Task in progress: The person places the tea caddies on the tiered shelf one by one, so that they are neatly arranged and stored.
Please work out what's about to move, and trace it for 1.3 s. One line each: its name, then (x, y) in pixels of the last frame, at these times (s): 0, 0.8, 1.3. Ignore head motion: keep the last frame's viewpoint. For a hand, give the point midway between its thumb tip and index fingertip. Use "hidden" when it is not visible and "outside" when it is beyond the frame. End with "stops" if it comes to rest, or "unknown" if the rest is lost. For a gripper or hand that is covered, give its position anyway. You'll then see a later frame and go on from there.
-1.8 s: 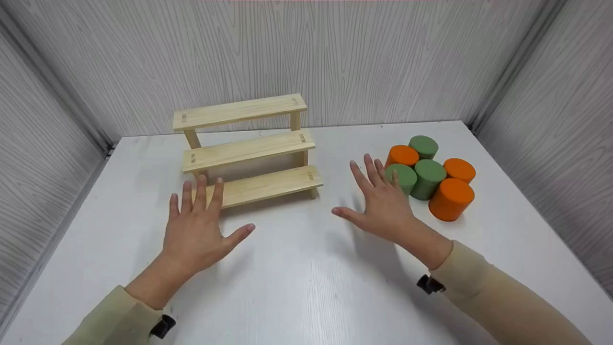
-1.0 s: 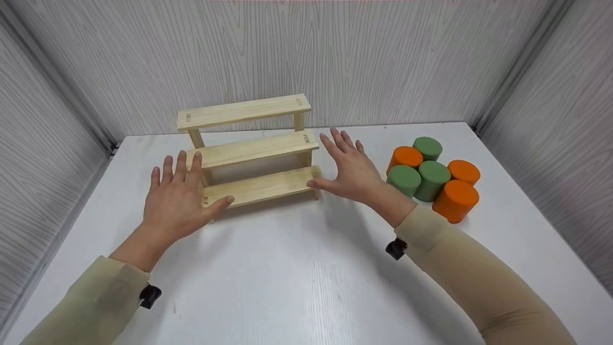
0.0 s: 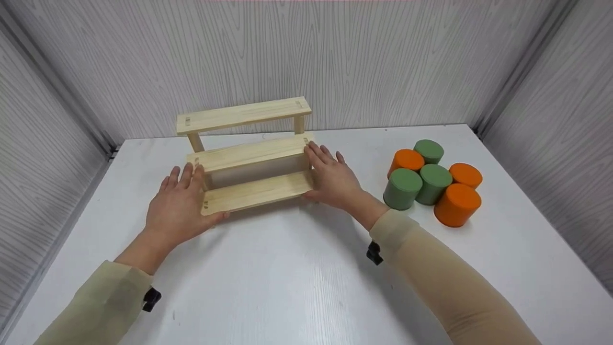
wooden three-tier shelf: (252, 155) (269, 160) (285, 167)
left hand: (210, 186) (221, 190) (235, 196)
right hand: (300, 167) (318, 176) (335, 185)

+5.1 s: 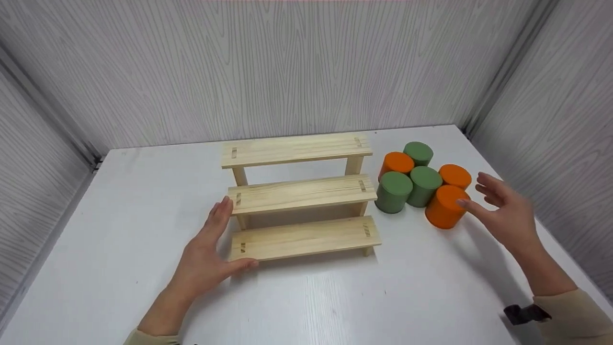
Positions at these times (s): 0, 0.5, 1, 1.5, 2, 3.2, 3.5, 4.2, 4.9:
orange tea caddy: (446, 206) (446, 206) (446, 206) (447, 207) (449, 211) (381, 211) (348, 216) (300, 227) (279, 232)
right hand: (463, 183) (456, 193) (454, 194) (452, 195) (453, 198) (383, 200) (348, 205) (299, 215) (278, 221)

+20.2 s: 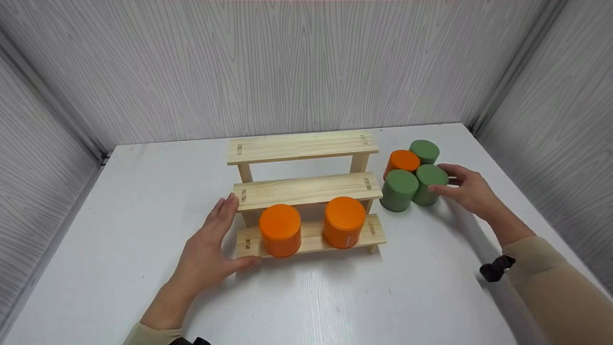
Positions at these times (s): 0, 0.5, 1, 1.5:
green tea caddy: (430, 184) (438, 190) (463, 166) (432, 142)
right hand: (428, 171) (440, 175) (467, 155) (437, 127)

